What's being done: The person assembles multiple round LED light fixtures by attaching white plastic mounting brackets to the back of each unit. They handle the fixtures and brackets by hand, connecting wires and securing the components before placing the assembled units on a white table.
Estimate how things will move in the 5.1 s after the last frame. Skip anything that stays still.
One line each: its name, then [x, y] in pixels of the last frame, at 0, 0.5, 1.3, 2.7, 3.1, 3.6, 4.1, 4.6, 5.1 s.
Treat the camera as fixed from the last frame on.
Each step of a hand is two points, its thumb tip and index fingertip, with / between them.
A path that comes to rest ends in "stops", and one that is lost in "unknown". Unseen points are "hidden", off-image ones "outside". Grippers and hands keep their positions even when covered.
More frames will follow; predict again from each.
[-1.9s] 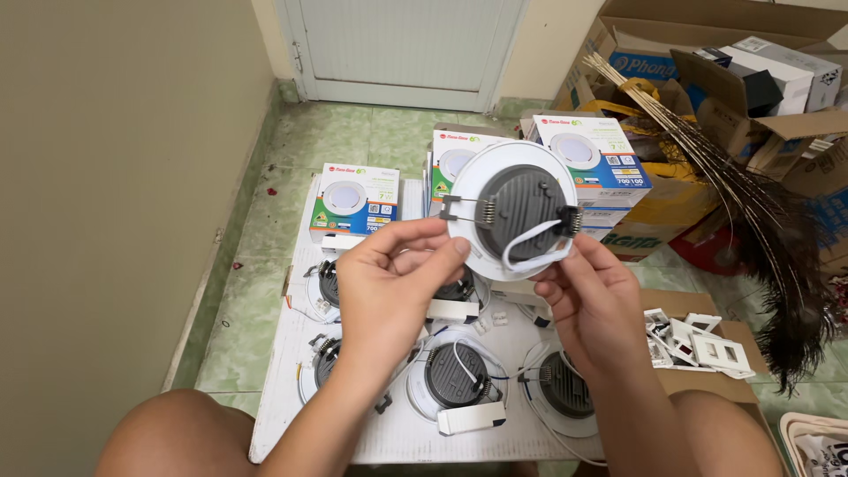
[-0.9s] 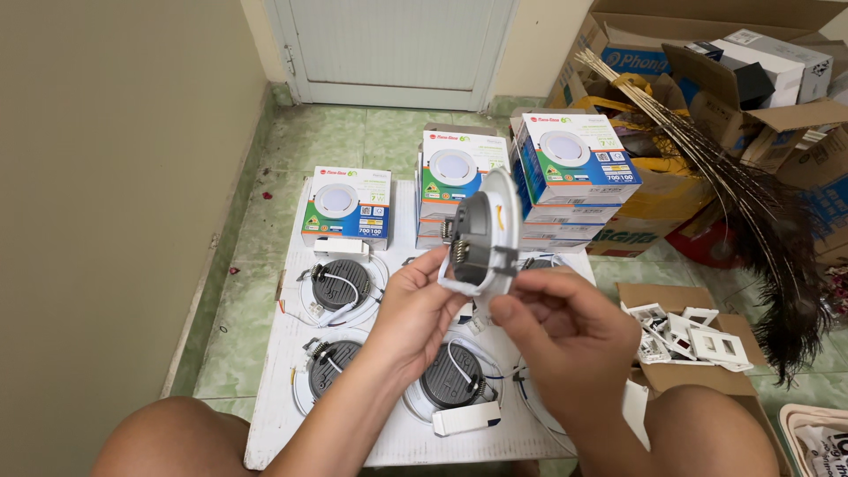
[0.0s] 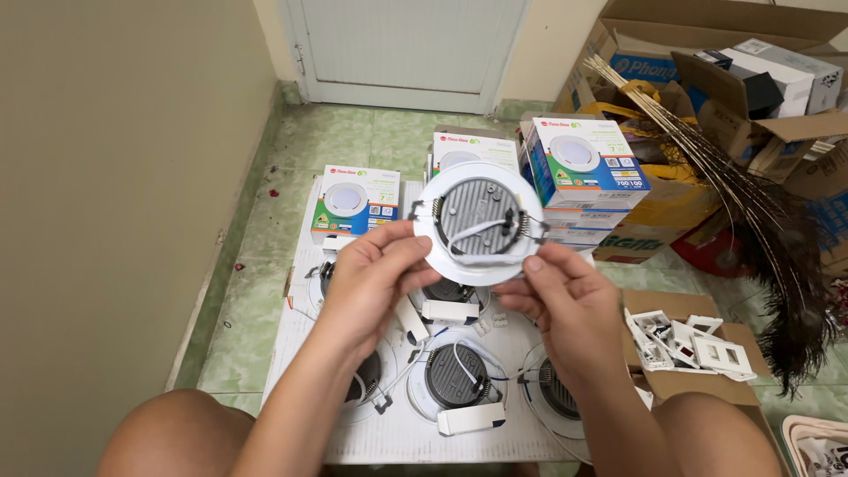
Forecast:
round white LED downlight with dark finned back: [477, 223] [434, 209] [430, 207] [420, 196] [438, 229] [449, 286] [446, 283] [455, 311] [455, 311]
small white LED driver with cable: [411, 319] [411, 319] [411, 319] [487, 261] [628, 266] [541, 283] [506, 271] [498, 279] [496, 280]
left hand: [429, 242]/[431, 229] [389, 223]/[395, 212] [387, 223]/[393, 213] [375, 220]/[382, 211] [399, 243]/[394, 241] [417, 293]/[407, 284] [416, 292]/[404, 273] [471, 259]/[488, 255] [472, 260]/[491, 256]
right hand: [532, 261]/[529, 254] [427, 322]/[427, 308] [454, 322]/[458, 302] [481, 287]/[488, 276] [626, 285]/[634, 246] [546, 280]/[557, 261] [475, 298]/[519, 266] [471, 302]/[517, 288] [463, 304]/[513, 280]

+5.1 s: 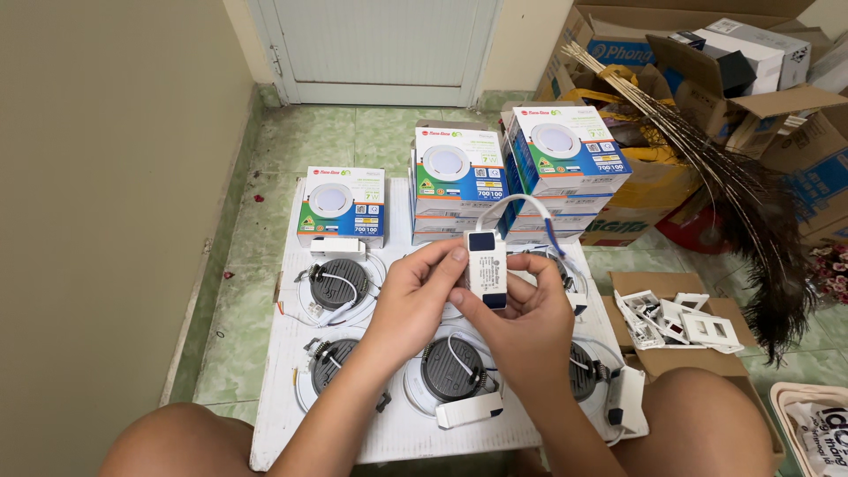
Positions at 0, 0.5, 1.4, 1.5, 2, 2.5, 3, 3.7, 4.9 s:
left hand: [462, 251]/[480, 246] [473, 259]/[475, 232] [471, 260]/[475, 224] [471, 260]/[472, 222] [478, 265]/[472, 226] [481, 263]/[477, 230] [482, 267]/[475, 223] [468, 257]/[467, 222] [466, 255]/[470, 234]
right hand: [455, 295]/[504, 269] [485, 286]/[487, 256] [512, 280]/[485, 258] [514, 277]/[485, 258] [465, 302]/[507, 256] [480, 297]/[495, 264] [490, 292]/[483, 259] [487, 290]/[477, 261] [517, 283]/[489, 259]

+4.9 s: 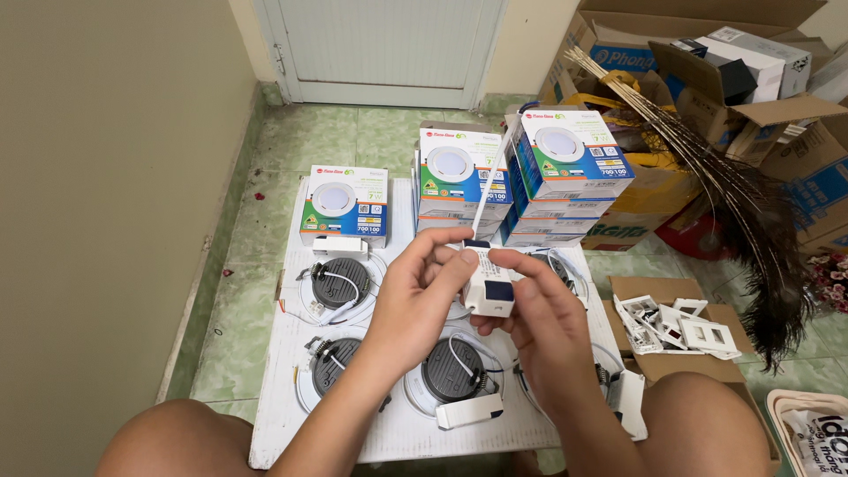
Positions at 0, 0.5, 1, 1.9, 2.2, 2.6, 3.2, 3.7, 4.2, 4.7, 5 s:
round white LED downlight with dark finned back: hidden hidden hidden [448, 281] [448, 281] [448, 281] [441, 278] [447, 275] [461, 282] [468, 303] [474, 310]
small white LED driver with cable: [488, 278] [496, 277] [485, 265] [496, 243] [498, 246] [554, 248] [559, 276] [566, 280] [557, 284] [570, 277] [571, 282]
left hand: [470, 256]/[474, 235] [468, 250]/[479, 277] [475, 261]/[470, 226] [472, 253]/[481, 221] [468, 255]/[479, 224] [400, 279]/[387, 267] [410, 288]/[401, 275] [406, 271]/[411, 252] [421, 272]/[432, 249] [425, 285]/[439, 255] [433, 288]/[446, 257]
right hand: [521, 285]/[493, 260] [534, 282]/[497, 253] [495, 290]/[494, 266] [488, 263]/[497, 228] [490, 266]/[502, 231] [536, 261]/[550, 245] [539, 282]/[557, 251] [548, 285]/[568, 260] [535, 298]/[553, 268] [561, 280]/[562, 307] [561, 286]/[550, 252]

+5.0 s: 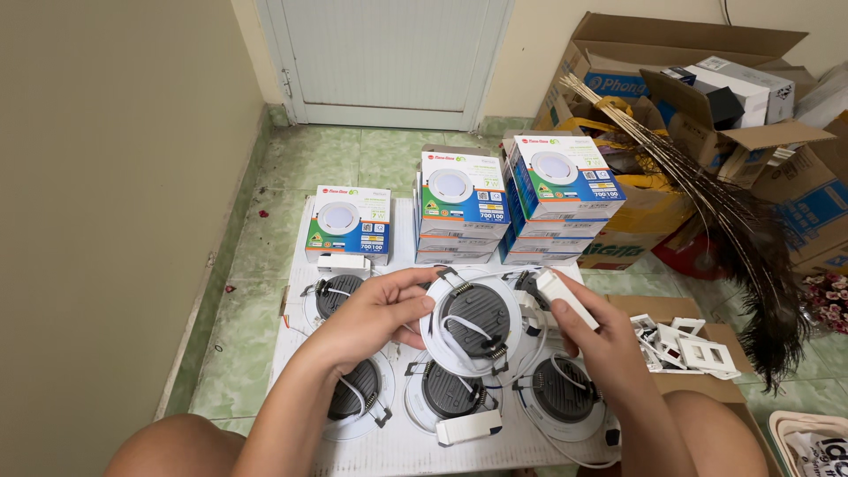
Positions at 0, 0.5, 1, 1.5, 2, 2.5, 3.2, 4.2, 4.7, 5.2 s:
round white LED downlight with dark finned back: [473, 323] [490, 326] [514, 313] [559, 319] [607, 316] [617, 320] [588, 349] [532, 349] [508, 335] [490, 395]
small white LED driver with cable: [567, 299] [539, 300] [550, 280] [583, 278] [624, 270] [627, 271] [594, 284] [546, 276] [541, 261] [507, 309]
printed downlight retail box: [464, 189] [464, 189] [464, 189] [464, 189] [466, 187] [451, 200] [436, 378] [427, 422] [427, 420] [435, 423]
left hand: [434, 304]/[446, 274] [450, 310]/[459, 284] [463, 308]/[469, 283] [504, 326]/[500, 298] [450, 183]/[403, 177] [423, 189]/[401, 173] [446, 273]/[435, 295] [459, 312]/[479, 338] [451, 303]/[433, 329] [464, 288]/[503, 298]
right hand: [557, 303]/[546, 270] [537, 302]/[521, 280] [562, 287]/[547, 273] [602, 284]/[588, 276] [647, 279]/[610, 270] [654, 280]/[608, 273] [626, 280]/[596, 287] [569, 272]/[536, 293] [554, 260]/[535, 256] [515, 303]/[499, 299]

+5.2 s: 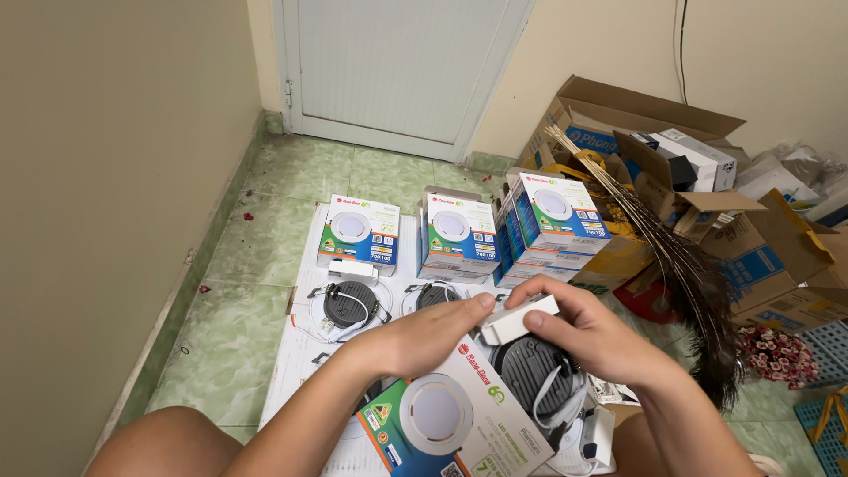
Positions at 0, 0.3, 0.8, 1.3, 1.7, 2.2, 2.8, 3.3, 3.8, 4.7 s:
round white LED downlight with dark finned back: [537, 378] [545, 383] [560, 385] [573, 383] [562, 385] [573, 383] [582, 380] [561, 324] [568, 326] [515, 282]
small white LED driver with cable: [519, 321] [518, 327] [522, 331] [542, 333] [536, 328] [538, 332] [537, 317] [511, 289] [518, 295] [465, 279]
printed downlight retail box: [454, 417] [463, 422] [490, 428] [493, 426] [489, 416] [506, 428] [511, 422] [516, 393] [525, 399] [506, 295]
left hand: [491, 297]/[513, 312] [502, 284]/[516, 309] [511, 314]/[520, 331] [503, 372]/[540, 333] [520, 365]/[536, 319] [544, 410]/[540, 308] [537, 343]/[535, 318] [508, 315]/[512, 284] [514, 333]/[522, 290] [471, 312]/[473, 268]
right hand: [528, 315]/[511, 312] [523, 313]/[505, 317] [516, 324]/[509, 322] [546, 335]/[522, 319] [537, 336]/[523, 316] [541, 343]/[542, 314] [541, 333]/[532, 309] [587, 329]/[565, 266] [605, 335]/[595, 262] [541, 272]/[535, 246]

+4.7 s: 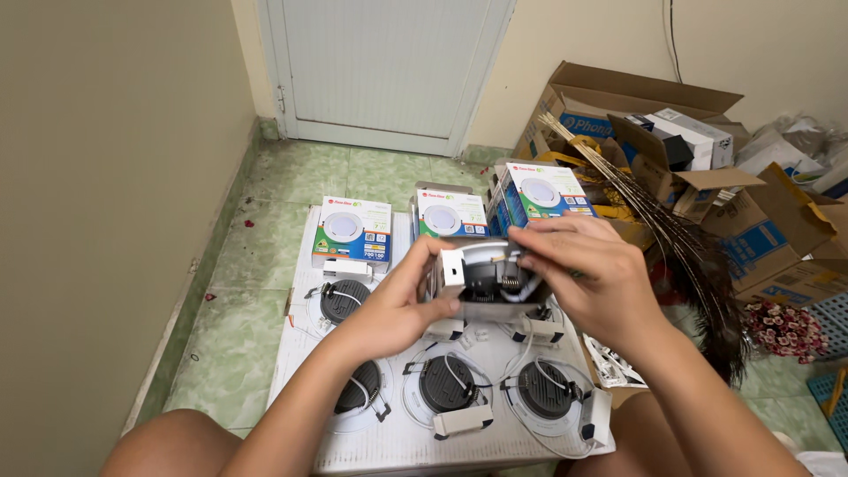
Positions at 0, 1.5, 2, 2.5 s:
round white LED downlight with dark finned back: [498, 272] [473, 255] [467, 260] [461, 263]
small white LED driver with cable: [450, 272] [433, 232] [430, 233] [434, 242]
printed downlight retail box: [488, 285] [461, 282] stops
left hand: [458, 303]/[458, 261] [441, 246]/[441, 207] [435, 247]/[440, 203] [439, 252]/[444, 232]
right hand: [523, 260]/[514, 236] [496, 250]/[481, 221] [497, 264]/[477, 220] [487, 264]/[477, 256]

